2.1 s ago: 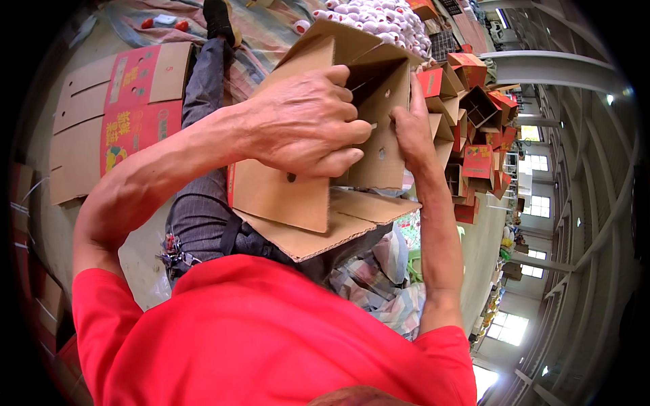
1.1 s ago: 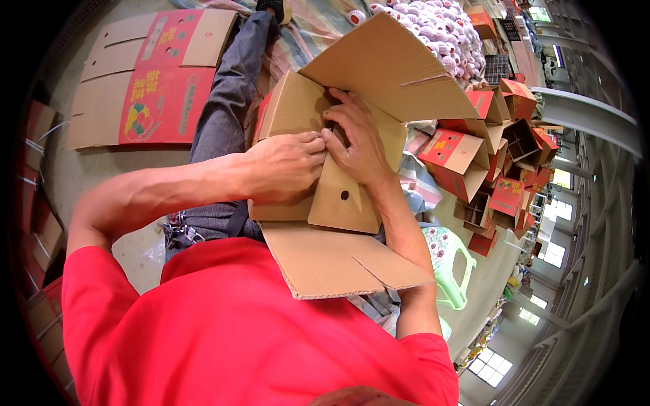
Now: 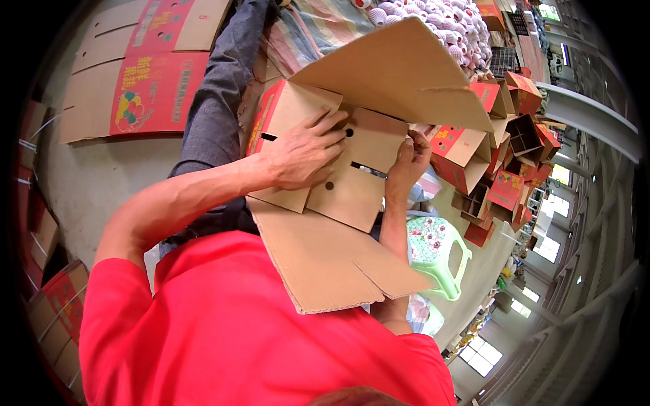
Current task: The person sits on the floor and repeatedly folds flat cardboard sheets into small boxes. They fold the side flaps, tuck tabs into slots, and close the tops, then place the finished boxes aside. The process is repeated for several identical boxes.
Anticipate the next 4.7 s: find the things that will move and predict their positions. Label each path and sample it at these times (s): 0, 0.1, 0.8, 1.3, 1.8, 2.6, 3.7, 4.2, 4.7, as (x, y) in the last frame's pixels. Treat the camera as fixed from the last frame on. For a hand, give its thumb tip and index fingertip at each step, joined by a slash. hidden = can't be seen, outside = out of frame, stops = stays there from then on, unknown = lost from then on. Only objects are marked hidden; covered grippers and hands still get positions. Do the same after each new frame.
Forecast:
red and brown cardboard box: (335, 160) (330, 160) (309, 157) (315, 151) (314, 164) (323, 165) (315, 173) (319, 169) (324, 166)
left hand: (326, 169)/(343, 142) (326, 165)/(343, 141) (302, 147)/(313, 132) (286, 142)/(275, 97) (281, 153)/(292, 111) (285, 179)/(289, 178) (256, 191)/(265, 159) (272, 166)/(283, 149) (289, 200)/(288, 179)
right hand: (411, 144)/(414, 138) (402, 142)/(406, 135) (315, 146)/(319, 129) (348, 137)/(373, 124) (351, 159)/(357, 152) (347, 166)/(352, 157) (335, 226)/(337, 219) (343, 219)/(341, 209) (341, 211)/(341, 200)

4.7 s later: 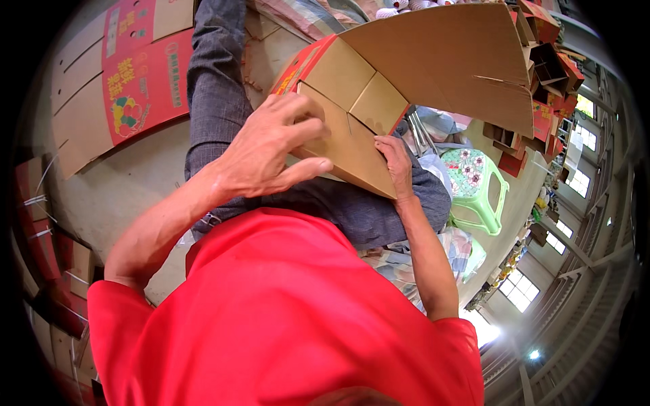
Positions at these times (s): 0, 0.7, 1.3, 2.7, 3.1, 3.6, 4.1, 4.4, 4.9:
red and brown cardboard box: (352, 114) (349, 105) (345, 109) (360, 118) (350, 103) (350, 100) (348, 103) (344, 106) (335, 104)
left hand: (324, 162)/(318, 139) (329, 104)/(320, 87) (319, 95)/(300, 59) (364, 149)/(372, 125) (375, 84)/(383, 59) (367, 59)/(377, 33) (356, 64)/(364, 37) (344, 72)/(355, 52) (330, 77)/(343, 57)
right hand: (377, 157)/(376, 145) (388, 155)/(409, 129) (369, 136)/(368, 128) (370, 142)/(375, 130) (360, 135)/(366, 126) (368, 128)/(371, 120) (380, 129)/(377, 122) (378, 130)/(373, 123) (394, 123)/(442, 104)

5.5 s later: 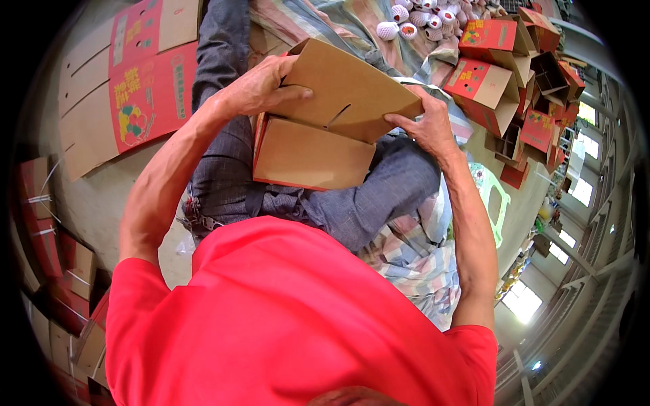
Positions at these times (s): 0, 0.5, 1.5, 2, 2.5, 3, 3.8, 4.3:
red and brown cardboard box: (327, 122) (327, 122) (319, 135) (320, 130) (313, 126) (314, 123) (354, 121) (326, 86)
left hand: (310, 93)/(320, 72) (314, 65)/(320, 30) (335, 95)/(335, 84) (312, 127)/(326, 99) (313, 156)/(326, 107) (341, 104)/(360, 71) (309, 85)/(308, 73) (331, 156)/(336, 149)
right hand: (389, 117)/(399, 91) (388, 117)/(400, 95) (386, 135)/(402, 110) (360, 155)/(382, 116) (351, 103)/(367, 80) (348, 97)/(365, 75) (411, 126)/(397, 124) (432, 111)/(418, 108)

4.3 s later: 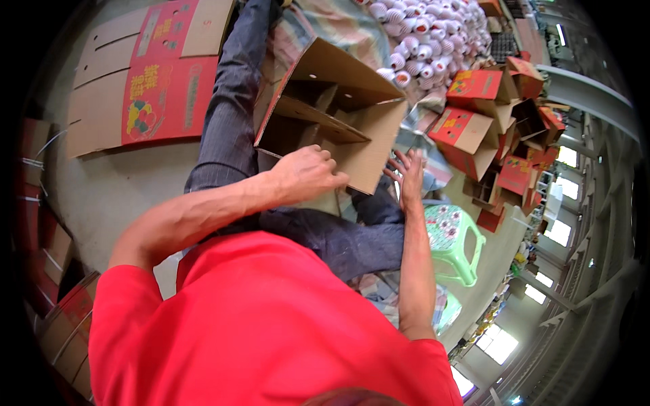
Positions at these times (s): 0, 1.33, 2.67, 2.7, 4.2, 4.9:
red and brown cardboard box: (330, 120) (324, 141) (111, 67) (99, 85) hidden hidden
left hand: (325, 184)/(331, 178) (298, 138)/(305, 124) (238, 125)/(238, 108) (238, 127)/(240, 107) (160, 149)/(146, 146) (168, 131)/(164, 139)
right hand: (418, 153)/(405, 151) (370, 157)/(375, 154) (179, 102)/(188, 80) (166, 107)/(176, 88) (320, 115)/(324, 102) (305, 128)/(304, 118)

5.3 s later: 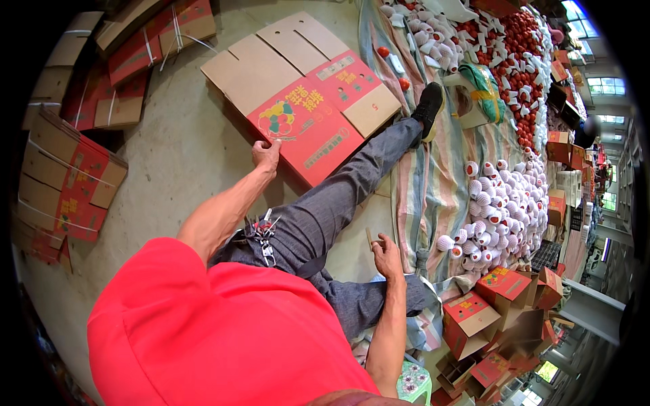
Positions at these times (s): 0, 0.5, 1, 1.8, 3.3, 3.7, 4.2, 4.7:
red and brown cardboard box: (302, 96) (310, 97) (308, 97) (411, 55) (419, 282) (416, 283) (418, 293) (418, 289)
left hand: (279, 141)/(269, 145) (288, 134)/(273, 134) (273, 126)/(266, 132) (386, 124)/(388, 119) (409, 350)/(441, 346) (409, 364)/(423, 349) (429, 347)/(442, 325) (434, 326)/(444, 305)
right hand: (375, 243)/(379, 234) (379, 244)/(383, 235) (370, 238)/(375, 229) (401, 235)/(408, 228) (511, 283)/(514, 269) (502, 293)/(511, 281) (500, 313)/(515, 293) (490, 314)/(514, 298)

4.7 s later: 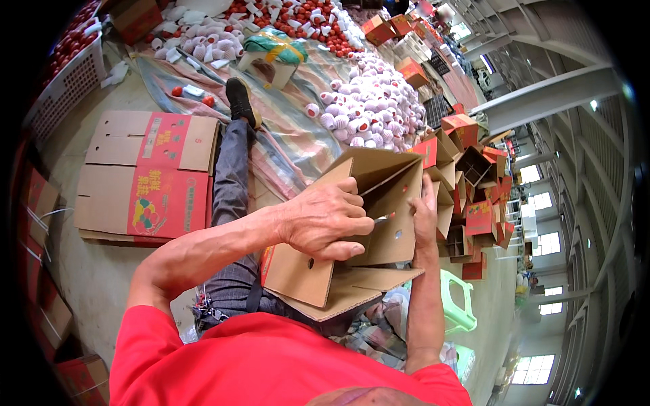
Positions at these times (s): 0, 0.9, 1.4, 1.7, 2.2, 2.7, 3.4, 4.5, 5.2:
red and brown cardboard box: (345, 231) (342, 238) (342, 241) (336, 243) (326, 245) (318, 247) (320, 253) (319, 251) (336, 242)
left hand: (357, 250)/(348, 230) (390, 252)/(379, 236) (373, 253)/(370, 245) (350, 256)/(355, 248) (357, 234)/(359, 224) (382, 211)/(381, 210) (314, 250)/(322, 226) (313, 244)/(321, 225) (341, 263)/(334, 254)
right hand: (410, 195)/(418, 166) (347, 227)/(345, 219) (352, 235)/(352, 222) (388, 222)/(389, 213) (369, 225)/(370, 221) (321, 248)/(323, 229) (332, 243)/(352, 220) (332, 253)/(354, 241) (345, 250)/(357, 236)

